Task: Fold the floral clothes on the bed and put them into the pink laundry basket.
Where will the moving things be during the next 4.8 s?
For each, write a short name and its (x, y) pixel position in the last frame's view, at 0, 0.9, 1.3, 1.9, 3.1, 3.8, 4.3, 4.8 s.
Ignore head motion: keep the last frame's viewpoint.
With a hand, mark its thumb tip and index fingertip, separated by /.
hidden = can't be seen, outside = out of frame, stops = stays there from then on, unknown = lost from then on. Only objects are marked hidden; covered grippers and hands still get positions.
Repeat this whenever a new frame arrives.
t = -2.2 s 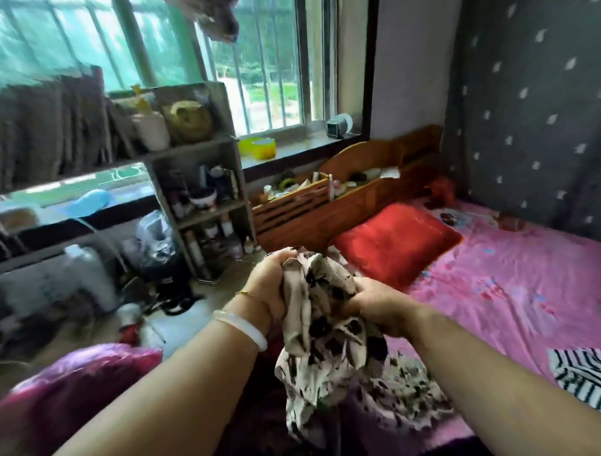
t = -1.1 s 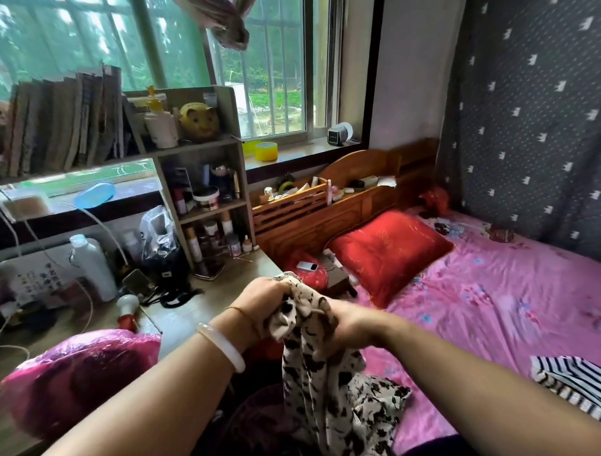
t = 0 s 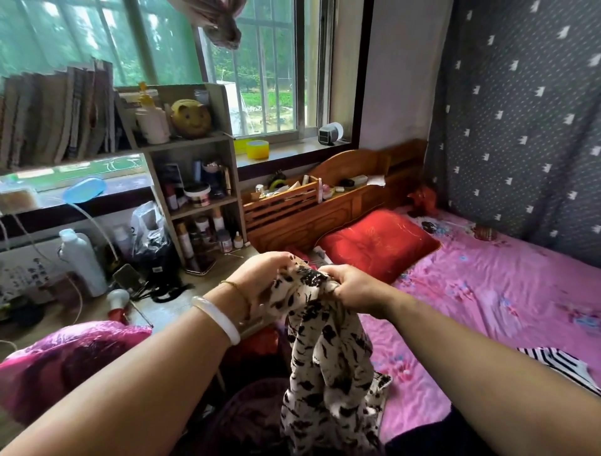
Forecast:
cream and black floral garment: (327, 357) (310, 357) (294, 358) (303, 353) (310, 328) (303, 346) (296, 353) (299, 370)
left hand: (294, 270)/(300, 272) (290, 354)/(293, 339) (267, 331)/(262, 313) (237, 292)/(240, 293) (274, 340)/(281, 309) (302, 252)/(303, 263) (286, 288)/(286, 278) (297, 298)/(297, 306)
right hand: (319, 286)/(306, 288) (300, 259)/(292, 256) (295, 276)/(301, 284) (366, 290)/(359, 286) (280, 258)/(274, 239) (288, 245)/(285, 243) (280, 275)/(281, 278) (292, 259)/(318, 250)

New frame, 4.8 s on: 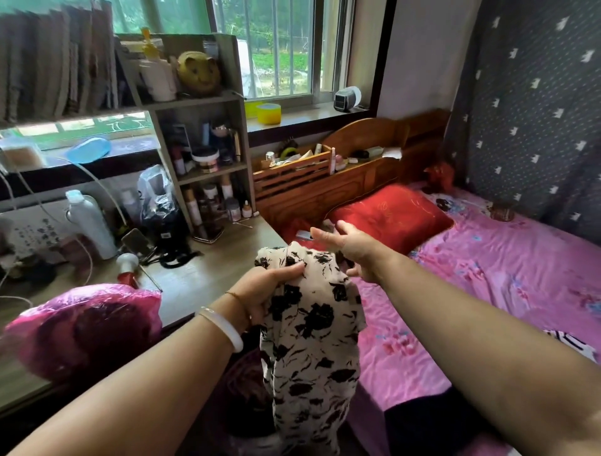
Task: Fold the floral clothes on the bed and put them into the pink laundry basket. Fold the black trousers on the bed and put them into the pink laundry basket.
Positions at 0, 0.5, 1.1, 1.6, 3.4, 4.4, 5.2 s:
cream and black floral garment: (310, 343) (303, 358) (300, 356) (297, 311) (259, 313) (281, 409) (287, 408)
left hand: (311, 271)/(309, 279) (297, 263)/(307, 277) (301, 277)/(305, 286) (307, 342)/(282, 289) (240, 304)/(241, 306) (244, 389)/(216, 386) (326, 347)/(317, 336)
right hand: (306, 230)/(333, 222) (313, 298)/(301, 281) (299, 306)/(295, 287) (297, 240)/(292, 240) (273, 285)/(262, 287) (284, 348)/(286, 326) (377, 365)/(374, 355)

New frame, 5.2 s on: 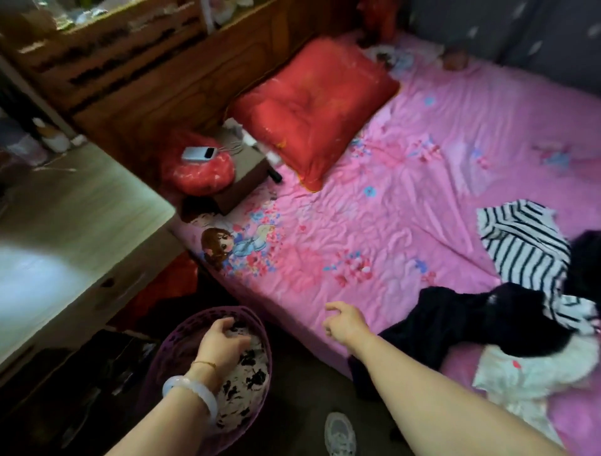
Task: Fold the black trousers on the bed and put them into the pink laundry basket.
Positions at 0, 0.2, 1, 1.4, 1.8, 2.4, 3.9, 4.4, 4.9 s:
black trousers: (470, 320) (470, 320) (439, 305) (410, 284) (308, 283) outside outside outside outside
left hand: (250, 341)/(237, 321) (316, 307)/(304, 289) (412, 271)/(396, 267) (396, 213)/(430, 243) (284, 256)/(296, 253) outside unknown
right hand: (329, 329)/(324, 311) (400, 319)/(397, 305) (448, 292)/(450, 275) (416, 301)/(383, 269) (372, 225)/(392, 173) unknown

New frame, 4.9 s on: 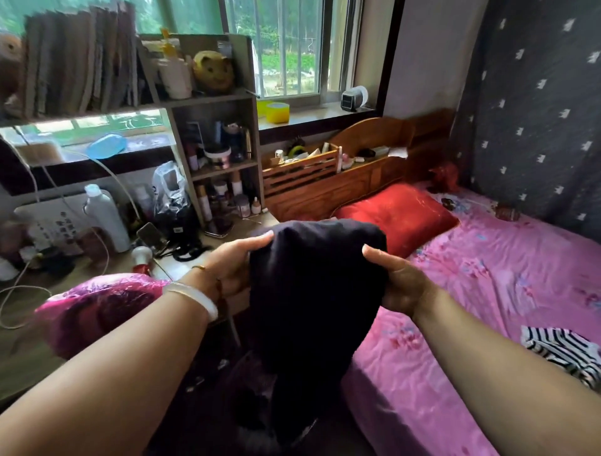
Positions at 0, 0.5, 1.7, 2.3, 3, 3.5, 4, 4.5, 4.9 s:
black trousers: (315, 301) (326, 306) (334, 347) (327, 324) (320, 346) (314, 339) (348, 322) (334, 314) (311, 334)
left hand: (275, 238)/(285, 249) (266, 268)/(290, 295) (290, 280)/(300, 288) (300, 295)/(289, 295) (295, 292)/(294, 280) (304, 289)/(299, 265) (309, 346)/(311, 323) (319, 295)/(332, 298) (292, 277)/(308, 282)
right hand: (354, 259)/(336, 251) (348, 273)/(335, 279) (363, 287)/(353, 290) (352, 296)/(349, 286) (362, 311)/(364, 306) (333, 307)/(331, 305) (337, 259)/(322, 248) (385, 224)/(398, 236) (360, 297)/(344, 319)

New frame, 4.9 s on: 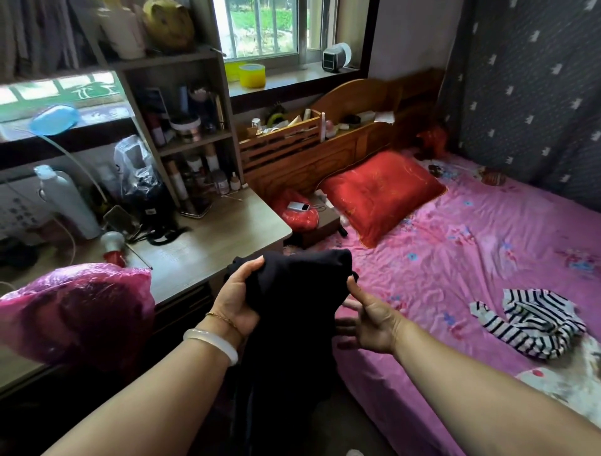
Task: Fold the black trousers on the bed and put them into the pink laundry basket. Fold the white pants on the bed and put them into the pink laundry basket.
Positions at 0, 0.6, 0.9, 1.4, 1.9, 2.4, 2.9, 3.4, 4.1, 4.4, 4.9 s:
black trousers: (291, 320) (299, 327) (301, 323) (299, 332) (295, 336) (276, 328) (284, 323) (269, 330) (262, 367) stops
left hand: (269, 260)/(286, 264) (264, 274)/(276, 270) (270, 263)/(277, 255) (272, 283)/(268, 288) (276, 322)/(251, 291) (268, 279)/(263, 290) (261, 299)/(269, 300) (243, 316)/(248, 310) (242, 342)/(242, 317) (282, 320)/(285, 298) (396, 312)/(407, 295)
right hand: (342, 277)/(327, 300) (319, 276)/(306, 286) (315, 273)/(294, 291) (298, 289)/(296, 294) (298, 304)/(296, 286) (285, 274)/(316, 260) (301, 288)/(294, 298) (284, 290)/(280, 289) (298, 332)/(310, 312) (328, 319)/(340, 303) (459, 351)/(470, 350)

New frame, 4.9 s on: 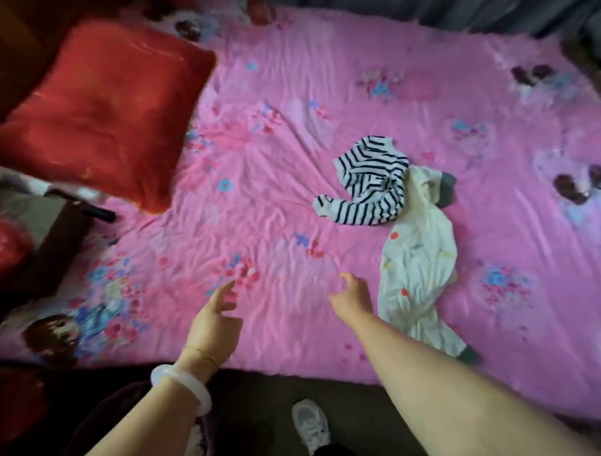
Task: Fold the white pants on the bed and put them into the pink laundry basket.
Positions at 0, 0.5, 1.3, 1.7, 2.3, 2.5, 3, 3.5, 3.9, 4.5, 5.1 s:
white patterned pants with green cuffs: (418, 263) (413, 263) (287, 306) (134, 378) outside outside outside outside outside outside outside
left hand: (234, 323)/(235, 283) (316, 296)/(320, 265) (188, 268)/(188, 264) unknown
right hand: (331, 296)/(339, 278) (392, 290)/(399, 294) (198, 304)/(166, 244) outside unknown

